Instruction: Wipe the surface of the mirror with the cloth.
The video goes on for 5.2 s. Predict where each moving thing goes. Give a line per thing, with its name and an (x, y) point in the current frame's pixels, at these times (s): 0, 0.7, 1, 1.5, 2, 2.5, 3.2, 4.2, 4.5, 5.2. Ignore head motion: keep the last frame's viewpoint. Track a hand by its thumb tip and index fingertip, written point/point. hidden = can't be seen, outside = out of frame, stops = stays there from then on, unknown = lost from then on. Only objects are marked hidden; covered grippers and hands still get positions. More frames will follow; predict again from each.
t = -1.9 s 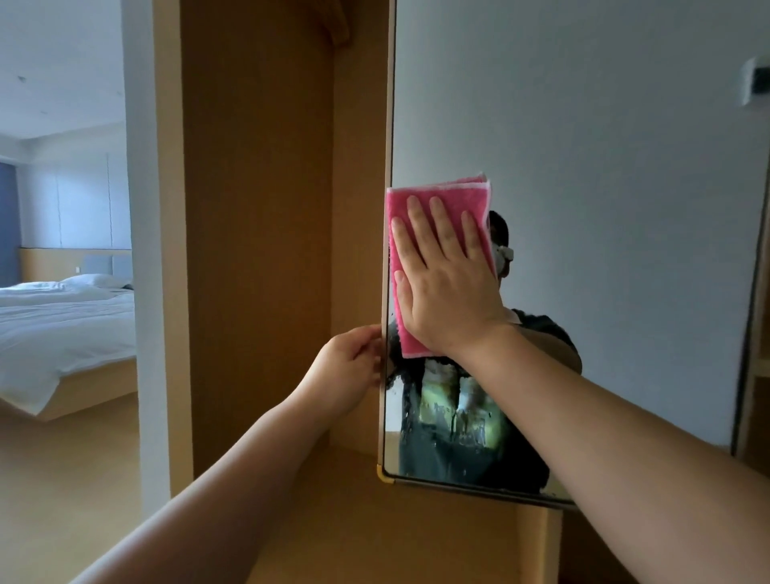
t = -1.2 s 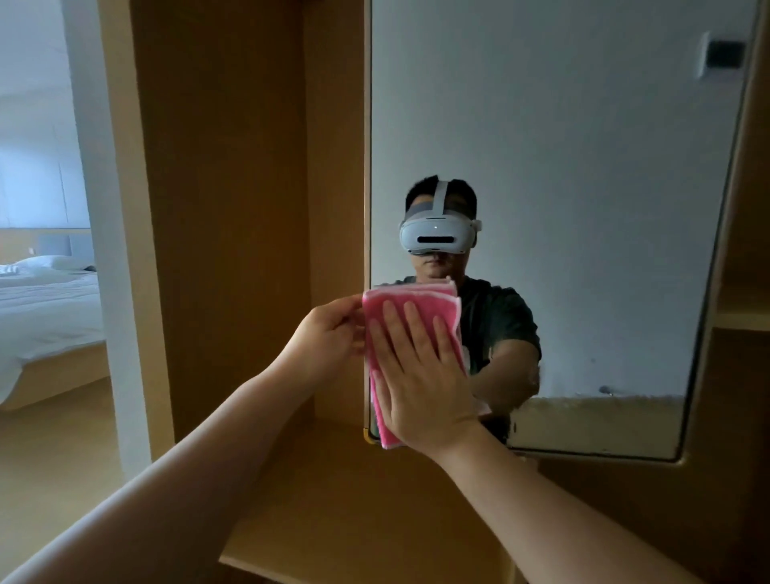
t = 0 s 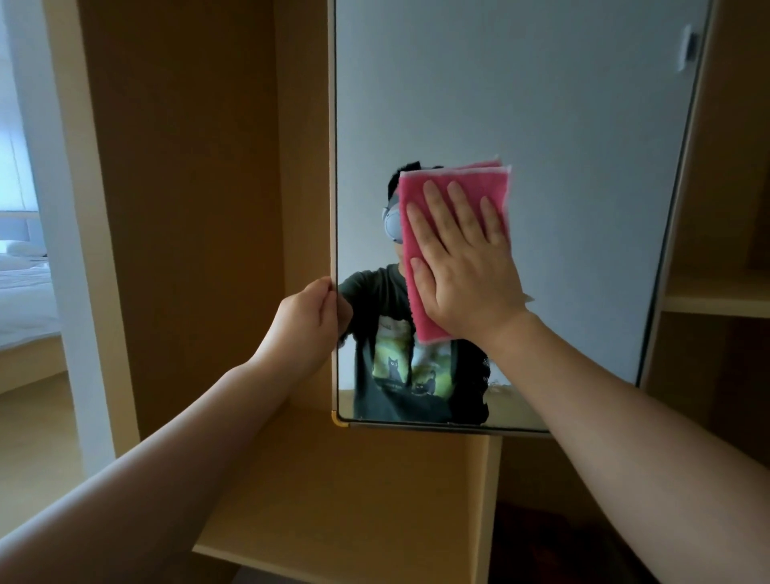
pink cleaning cloth: (457, 249) (489, 359) (493, 350) (608, 252) (616, 281) (603, 383) (521, 393) (405, 392) (379, 388) (380, 427)
left hand: (330, 290)/(338, 311) (329, 287)/(344, 309) (329, 286)/(346, 311) (326, 288)/(343, 311) (329, 287)/(343, 312) (333, 288)/(347, 315) (330, 290)/(339, 315) (331, 287)/(337, 313) (332, 288)/(337, 313) (331, 287)/(344, 295)
right hand: (416, 254)/(418, 199) (449, 361)/(453, 309) (460, 358)/(456, 306) (560, 244)/(577, 188) (570, 274)/(592, 221) (561, 375)/(585, 327) (477, 392)/(508, 344) (365, 412)/(372, 361) (349, 419)/(345, 368) (349, 417)/(351, 389)

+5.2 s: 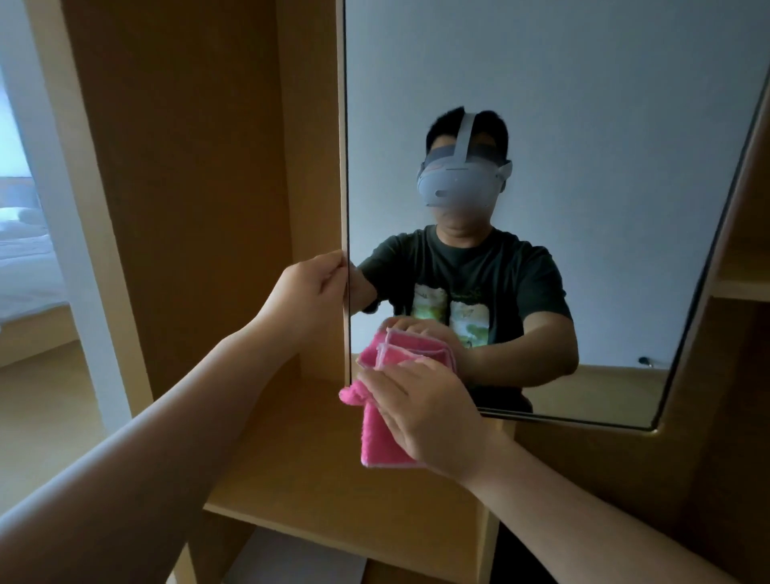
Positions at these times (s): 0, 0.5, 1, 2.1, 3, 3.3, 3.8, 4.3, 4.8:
pink cleaning cloth: (391, 409) outside outside hidden outside outside outside outside outside
left hand: (339, 264)/(353, 272) outside outside outside outside outside outside outside outside
right hand: (360, 400)/(361, 371) outside outside unknown

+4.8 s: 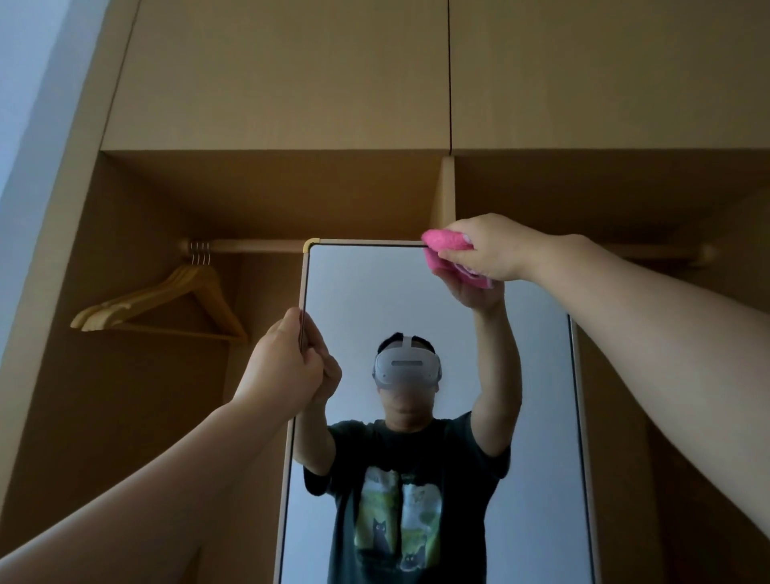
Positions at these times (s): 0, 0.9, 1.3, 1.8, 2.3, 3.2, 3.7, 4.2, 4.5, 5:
pink cleaning cloth: (450, 244) (512, 245) (531, 245) (560, 248) (577, 285) (583, 350) (586, 386) (588, 422) (590, 447) (594, 483)
left hand: (314, 341)/(315, 332) (320, 346)/(308, 306) (320, 346)/(308, 307) (317, 354)/(309, 323) (320, 361)/(310, 317) (314, 402)/(302, 350) (315, 429)/(305, 378) (316, 486)/(310, 429) (296, 537)/(288, 476) outside/(270, 528)
right hand: (435, 245)/(443, 258) (501, 240)/(502, 256) (527, 246)/(532, 255) (555, 240)/(551, 253) (565, 283)/(561, 282) (565, 359)/(562, 331) (569, 403)/(567, 366) (569, 437)/(568, 400) (568, 466)/(572, 422) (574, 503)/(578, 450)

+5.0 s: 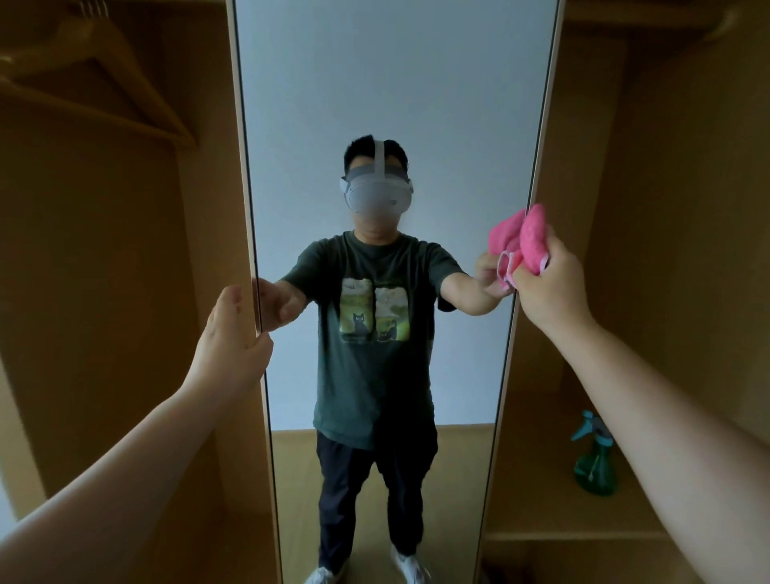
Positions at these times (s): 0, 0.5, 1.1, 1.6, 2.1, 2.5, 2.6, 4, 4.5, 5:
pink cleaning cloth: (532, 243) (528, 275) (523, 305) (518, 330) (512, 362) (508, 390) (508, 397) (495, 476) (493, 508) (489, 537)
left hand: (263, 333)/(244, 286) (265, 374)/(255, 330) (276, 395)/(272, 353) (281, 406)/(283, 364) (280, 429)/(278, 382) (278, 448)/(275, 397) (278, 456)/(273, 406) (288, 531)/(270, 479) (290, 541)/(275, 485) (286, 565)/(275, 510)
right hand: (511, 259)/(525, 218) (505, 290)/(518, 253) (500, 318)/(520, 277) (498, 341)/(511, 313) (494, 376)/(504, 347) (490, 401)/(502, 368) (489, 407)/(501, 373) (482, 490)/(490, 458) (477, 514)/(480, 493) (472, 544)/(478, 532)

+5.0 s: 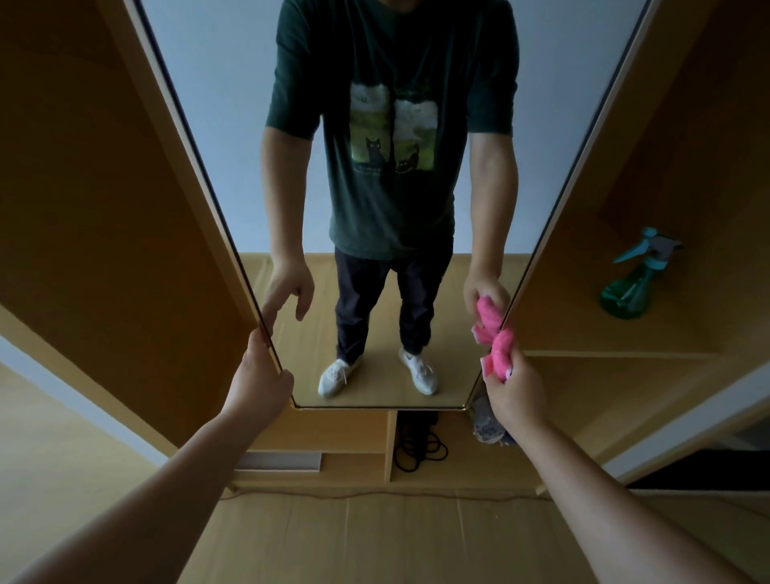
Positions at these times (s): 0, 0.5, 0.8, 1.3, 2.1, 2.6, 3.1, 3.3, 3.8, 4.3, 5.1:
pink cleaning cloth: (500, 354) (492, 376) (490, 382) (480, 405) (402, 344) (232, 99) hidden hidden hidden hidden hidden
left hand: (284, 372)/(266, 323) (291, 390)/(274, 343) (291, 396)/(278, 351) (295, 403)/(280, 356) (368, 345)/(350, 303) (192, 39)/(176, 41) unknown
right hand: (481, 359)/(488, 348) (475, 380)/(484, 362) (475, 389)/(483, 364) (468, 412)/(475, 381) (398, 348)/(387, 321) (330, 104)/(328, 65) outside unknown

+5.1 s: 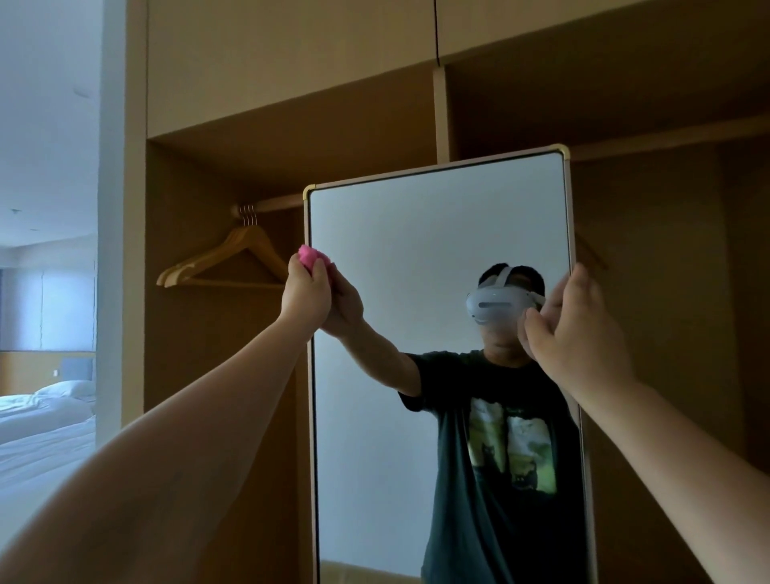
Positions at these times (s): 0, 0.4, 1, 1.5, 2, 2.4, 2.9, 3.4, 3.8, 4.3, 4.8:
pink cleaning cloth: (308, 260) (307, 282) (310, 309) (309, 332) (310, 364) (309, 390) (310, 424) (310, 467) (313, 504) (315, 556) outside
left hand: (316, 254)/(313, 254) (316, 277)/(315, 273) (318, 306)/(320, 304) (317, 329)/(319, 323) (318, 363)/(320, 354) (318, 390)/(322, 382) (318, 425)/(318, 412) (320, 467)/(321, 455) (322, 508)/(329, 491) (324, 568)/(323, 537) outside/(317, 559)
right hand: (529, 307)/(579, 260) (530, 327)/(581, 282) (531, 348)/(584, 306) (535, 380)/(585, 338) (538, 412)/(587, 373) (539, 439)/(585, 399) (546, 483)/(577, 447) (552, 535)/(585, 492) (556, 571)/(581, 527) outside/(589, 564) outside

